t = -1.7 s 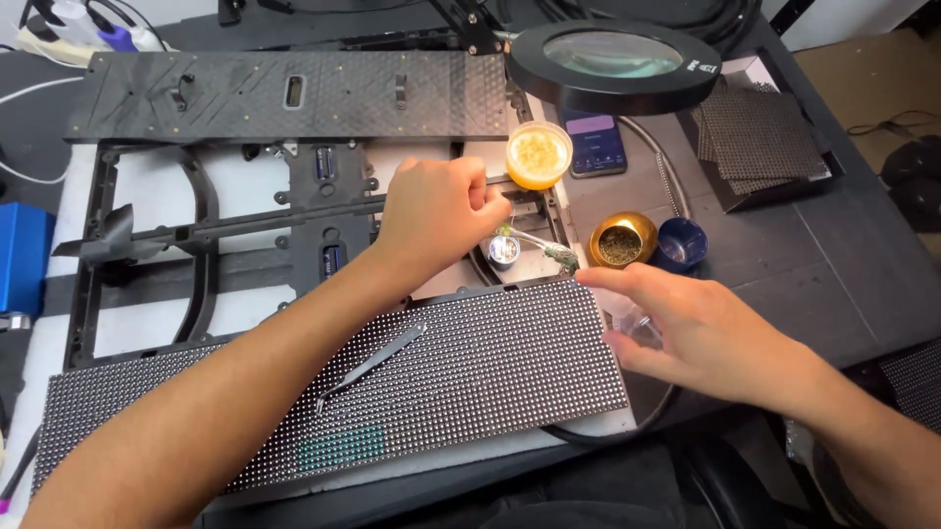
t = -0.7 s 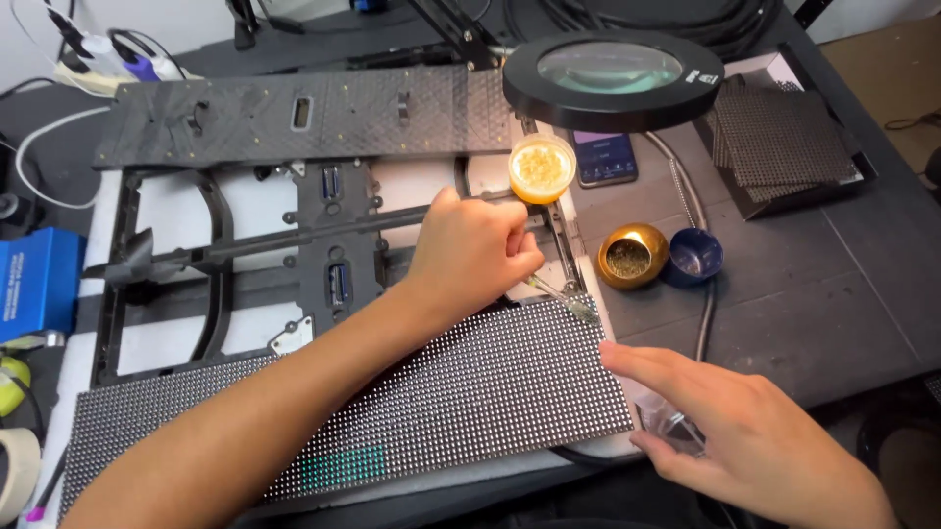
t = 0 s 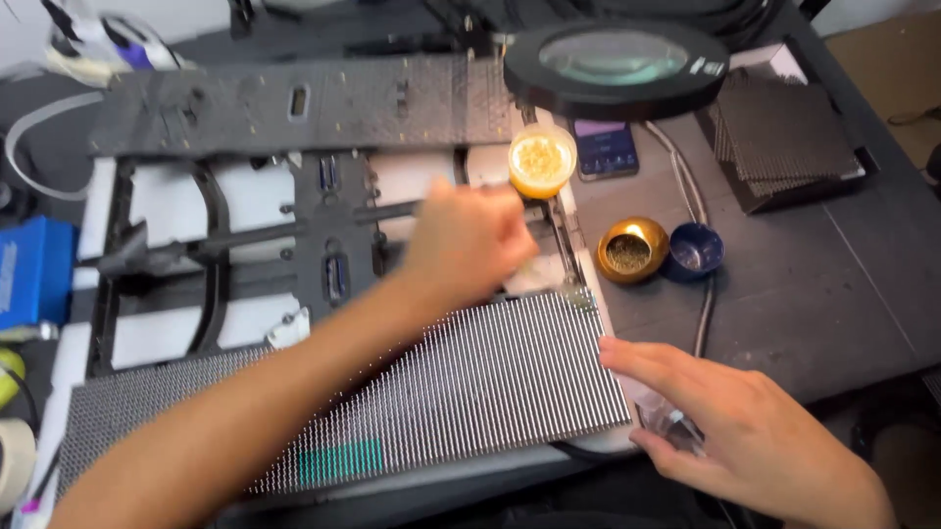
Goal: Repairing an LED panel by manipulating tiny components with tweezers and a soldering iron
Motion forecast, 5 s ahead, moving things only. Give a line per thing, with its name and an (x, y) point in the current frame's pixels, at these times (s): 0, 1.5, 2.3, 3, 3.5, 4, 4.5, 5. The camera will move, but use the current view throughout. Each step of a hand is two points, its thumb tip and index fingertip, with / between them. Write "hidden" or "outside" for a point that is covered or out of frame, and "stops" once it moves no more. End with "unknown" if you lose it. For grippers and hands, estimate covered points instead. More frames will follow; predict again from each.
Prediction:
green toothbrush: (529, 270) (509, 228) (517, 241) (526, 268) (528, 250) (523, 271) (500, 218) (337, 244)
clear spray bottle: (672, 419) (668, 407) (649, 340) (663, 369) (745, 354) (846, 280) (831, 262) (789, 269)
left hand: (508, 220)/(498, 234) (497, 204)/(481, 229) (500, 209)/(482, 222) (508, 226)/(492, 238) (520, 226)/(503, 234) (503, 219)/(485, 236) (485, 188)/(449, 206) (325, 260)/(305, 260)
right hand: (639, 432)/(604, 351) (637, 433)/(598, 350) (620, 359)/(614, 278) (622, 375)/(604, 300) (689, 357)/(703, 266) (823, 254)/(932, 184) (828, 234)/(874, 210) unknown

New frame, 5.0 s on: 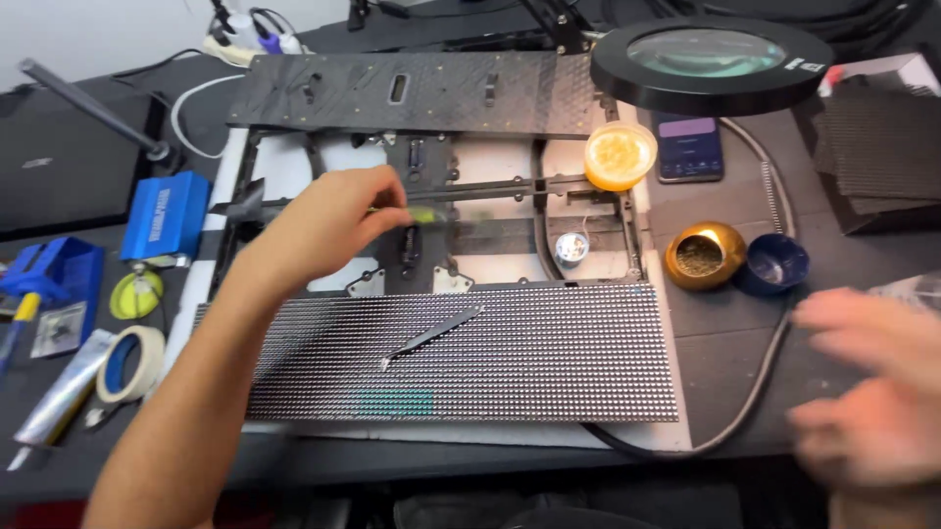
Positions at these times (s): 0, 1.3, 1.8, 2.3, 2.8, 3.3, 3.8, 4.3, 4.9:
black tweezers: (434, 334) (606, 226) (570, 271) (581, 308) stops
left hand: (412, 222)/(396, 219) (628, 188)/(623, 185) (622, 216)/(629, 205) (636, 229)/(630, 234) (635, 234)/(631, 241) (634, 231)/(631, 240) (636, 223)/(631, 240) stops

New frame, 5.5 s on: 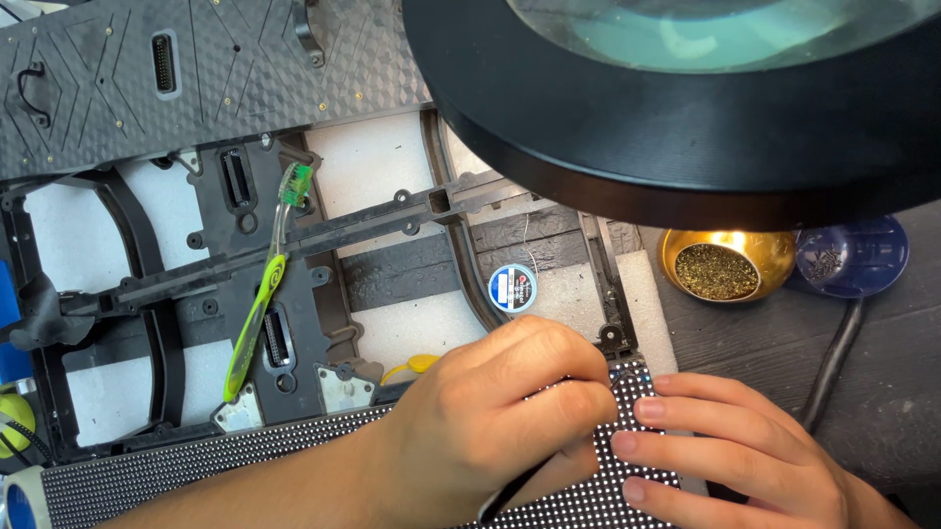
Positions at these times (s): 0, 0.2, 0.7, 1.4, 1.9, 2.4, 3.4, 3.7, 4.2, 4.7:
black tweezers: (529, 472) (531, 469) (531, 464) (536, 441) (536, 440) (535, 433) stops
left hand: (601, 443)/(606, 414) (605, 440)/(607, 416) (601, 423)/(604, 409) (596, 433)/(608, 413) (595, 426)/(606, 411) (588, 424)/(605, 411) stops

